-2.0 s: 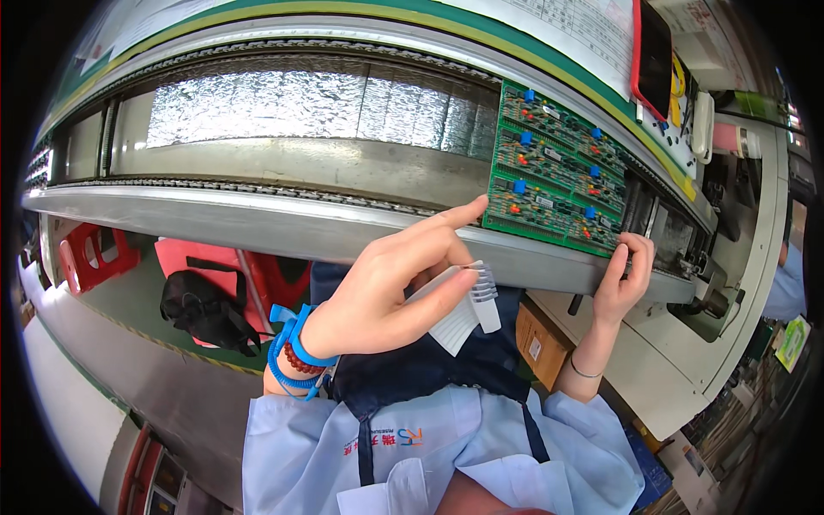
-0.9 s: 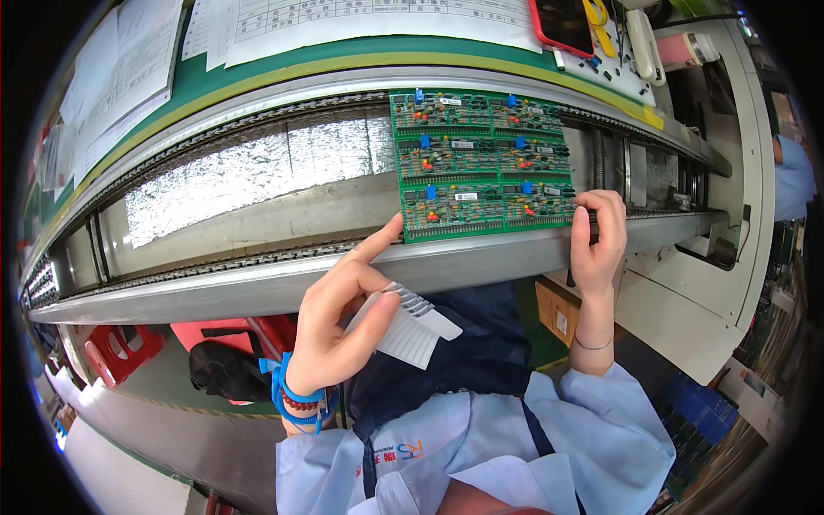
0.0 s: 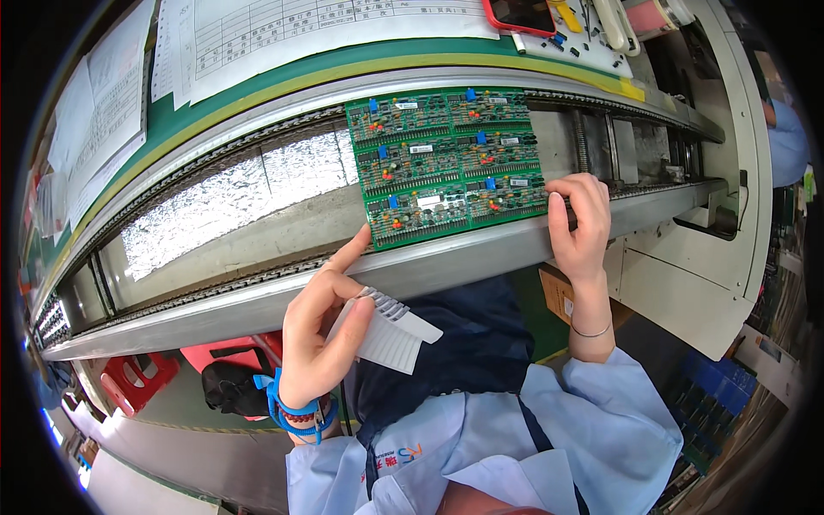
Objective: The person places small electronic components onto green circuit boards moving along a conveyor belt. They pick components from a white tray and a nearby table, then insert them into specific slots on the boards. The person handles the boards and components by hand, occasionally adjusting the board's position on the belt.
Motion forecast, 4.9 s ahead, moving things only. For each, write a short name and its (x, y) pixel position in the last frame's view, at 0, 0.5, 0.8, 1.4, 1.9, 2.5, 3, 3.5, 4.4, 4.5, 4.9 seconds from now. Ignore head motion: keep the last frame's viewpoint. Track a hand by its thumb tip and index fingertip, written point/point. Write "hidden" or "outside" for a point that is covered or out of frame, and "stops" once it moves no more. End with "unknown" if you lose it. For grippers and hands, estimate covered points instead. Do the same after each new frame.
green circuit board panel: hidden hidden hidden hidden hidden hidden (56, 348) (56, 348) (56, 348) (56, 348) (58, 327)
white label backing sheet: (394, 332) (393, 328) (393, 328) (397, 321) (390, 325) (392, 323) (397, 321) (398, 308) (337, 261) (339, 253) (342, 252)
left hand: (364, 306)/(364, 306) (368, 299)/(366, 303) (368, 298)/(367, 302) (367, 296)/(366, 303) (356, 297)/(355, 300) (364, 290)/(369, 297) (373, 283)/(381, 282) (358, 273)/(370, 266) (86, 329)/(79, 339) (83, 328)/(76, 340) (85, 317)/(81, 320)
right hand: (549, 195)/(554, 191) (546, 195)/(549, 194) (546, 195)/(549, 194) (547, 194)/(550, 194) (569, 182)/(575, 158) (565, 176)/(576, 147) (560, 174)/(568, 139) (568, 175)/(574, 139) (359, 277)/(383, 280) (365, 271)/(387, 277) (364, 272)/(401, 281)

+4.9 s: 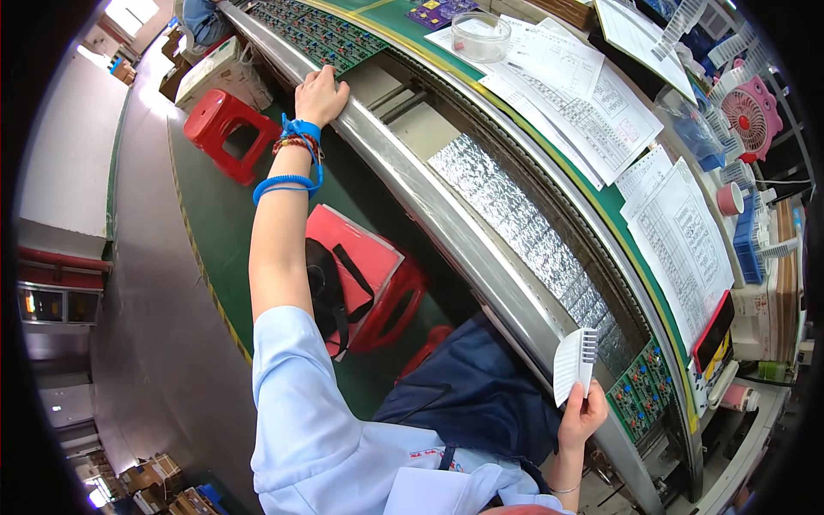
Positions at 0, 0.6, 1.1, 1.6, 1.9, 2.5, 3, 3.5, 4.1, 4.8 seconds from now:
green circuit board panel: (350, 46) (368, 64) (372, 72) (383, 84) (438, 128) (587, 293) (621, 332) stops
white label backing sheet: (574, 363) (566, 358) (560, 363) (558, 366) (555, 364) (556, 400) (564, 407) (560, 400) (559, 401) (557, 391)
small white sticker label: hidden hidden hidden hidden hidden hidden hidden hidden (576, 397) (612, 371)
left hand: (343, 82)/(331, 73) (364, 104)/(357, 97) (320, 55)/(312, 57) (333, 54)/(323, 61) (375, 80)/(373, 92) (540, 266)/(540, 252) (574, 402)/(588, 373) (577, 382)/(578, 375) (568, 397)/(571, 391) (561, 379)/(563, 375)
right hand: (575, 383)/(576, 403) (572, 378)/(576, 402) (567, 384)/(570, 403) (564, 386)/(567, 403) (562, 385)/(564, 398) (565, 420)/(567, 422) (566, 421)/(570, 423) (562, 419)/(567, 417) (571, 410)/(581, 406) (616, 377)/(632, 374)

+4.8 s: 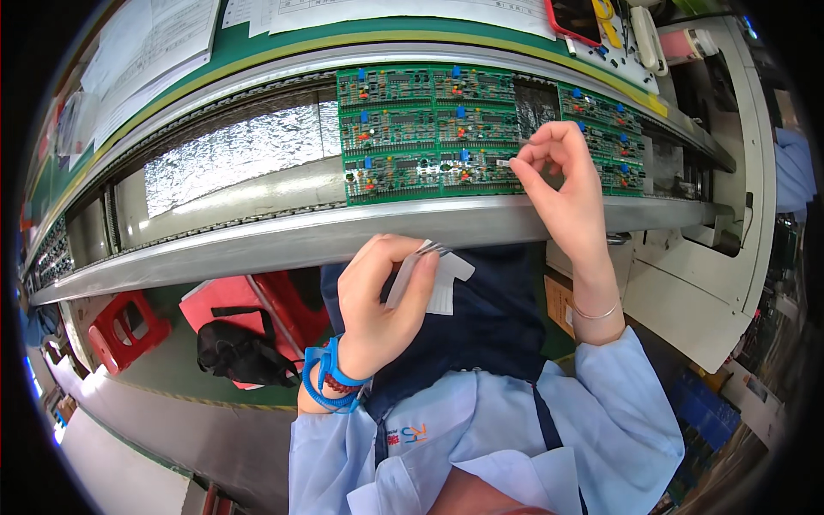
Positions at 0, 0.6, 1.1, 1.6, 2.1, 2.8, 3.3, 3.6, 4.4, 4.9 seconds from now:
white label backing sheet: (438, 277) (431, 276) (436, 270) (449, 257) (449, 260) (456, 264) (453, 263) (454, 260) (467, 258) (466, 263)
small white sticker label: hidden hidden hidden hidden hidden hidden (466, 77) (466, 79) (504, 79) (504, 79)
left hand: (429, 257)/(424, 252) (417, 256)/(414, 249) (420, 248)/(419, 238) (437, 231)/(435, 226) (430, 231)/(430, 233) (440, 236)/(439, 235) (435, 236)/(435, 235) (432, 230)/(433, 230) (460, 227)/(453, 232) (458, 234)/(451, 239)
right hand: (516, 164)/(534, 141) (511, 154)/(523, 135) (512, 120)/(524, 121) (473, 236)/(473, 209) (548, 115)/(554, 110) (536, 78)/(551, 63) (481, 78)/(493, 73) (498, 78)/(512, 74) (523, 180)/(527, 170) (521, 118)/(541, 103)

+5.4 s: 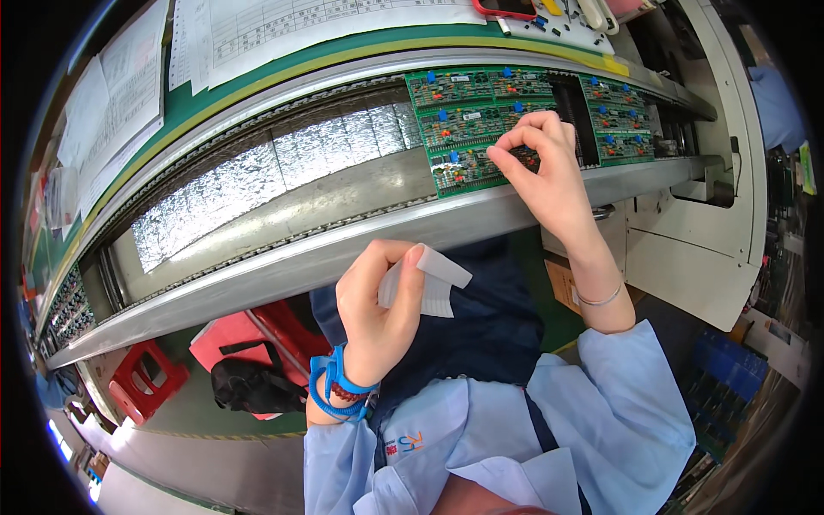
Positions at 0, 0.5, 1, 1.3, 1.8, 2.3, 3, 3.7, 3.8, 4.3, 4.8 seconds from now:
green circuit board panel: (489, 129) (489, 129) (489, 129) (489, 129) (489, 129) (489, 129) (489, 129) (509, 123) (526, 124) stops
white label backing sheet: (434, 281) (439, 290) (479, 293) (483, 289) (487, 246) (502, 221) (494, 218) (489, 263) (485, 260) (484, 255) (478, 244)
left hand: (417, 253)/(416, 258) (419, 265)/(419, 267) (468, 276)/(474, 273) (472, 271)/(477, 270) (468, 233)/(470, 240) (489, 187)/(483, 185) (481, 166)/(474, 168) (465, 224)/(463, 228) (462, 220)/(458, 219) (460, 217)/(457, 218) (451, 197)/(445, 199)
right hand: (493, 157)/(504, 152) (550, 152)/(565, 134) (608, 217)/(600, 218) (577, 175)/(568, 173) (570, 180)/(563, 177) (591, 211)/(590, 206) (629, 179)/(628, 171) (589, 172)/(590, 158) (600, 158)/(605, 139) (551, 93)/(539, 67) (561, 82)/(552, 65)

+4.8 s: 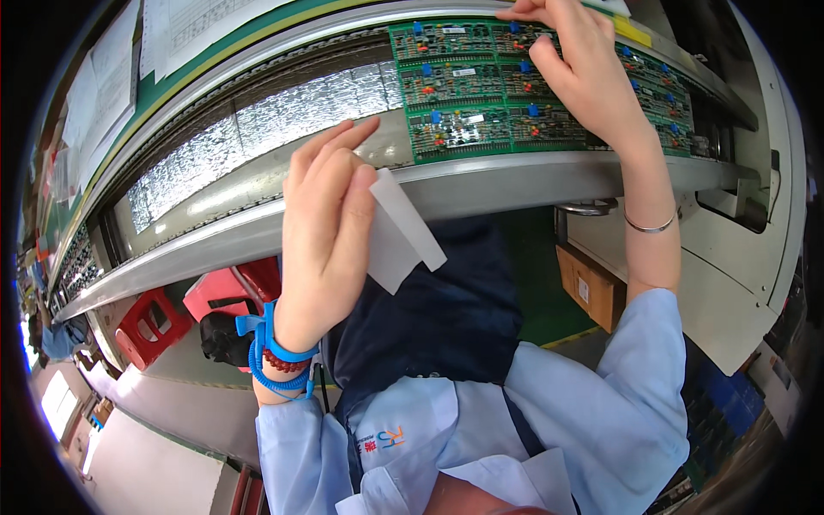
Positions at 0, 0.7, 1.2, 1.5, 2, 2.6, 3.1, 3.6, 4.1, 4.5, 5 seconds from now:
green circuit board panel: (496, 88) (496, 88) (496, 88) (496, 88) (499, 88) (507, 89) (519, 91) (518, 88) (516, 83) (514, 80) (509, 76)
white label backing sheet: (400, 233) (412, 216) (410, 201) (424, 236) (425, 261) (428, 267) (439, 276) (442, 274) (450, 271) (453, 268) (453, 265)
left hand: (367, 177)/(367, 177) (378, 154)/(389, 127) (390, 138)/(389, 135) (402, 184)/(401, 183) (402, 209)/(399, 204) (399, 214)/(397, 221) (406, 220)/(396, 233) (409, 224)/(404, 230) (423, 225)/(415, 226) (429, 222)/(423, 221) (432, 224)/(425, 219)
right hand: (545, 37)/(532, 14) (559, 85)/(526, 57) (617, 131)/(605, 100) (618, 154)/(609, 127) (605, 170)/(603, 143) (602, 177)/(606, 148) (613, 174)/(620, 141) (616, 174)/(622, 137) stops

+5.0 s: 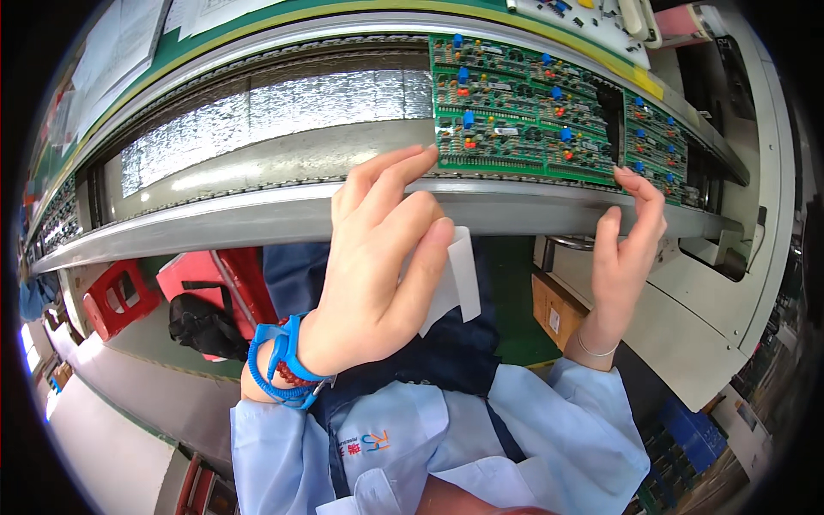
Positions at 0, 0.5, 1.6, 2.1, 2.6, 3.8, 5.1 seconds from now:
white label backing sheet: (453, 277) (455, 267) (380, 260) (385, 260) (391, 259) (393, 258) (371, 271)
left hand: (439, 235)/(431, 229) (443, 231)/(434, 224) (369, 236)/(365, 241) (370, 240)/(365, 243) (374, 244)/(368, 245) (379, 244)/(371, 246) (358, 231)/(355, 241)
right hand: (613, 211)/(625, 175) (600, 213)/(610, 179) (593, 207)/(585, 192) (587, 197)/(580, 177) (589, 197)/(579, 176) (589, 194)/(577, 171) (419, 151)/(423, 146)

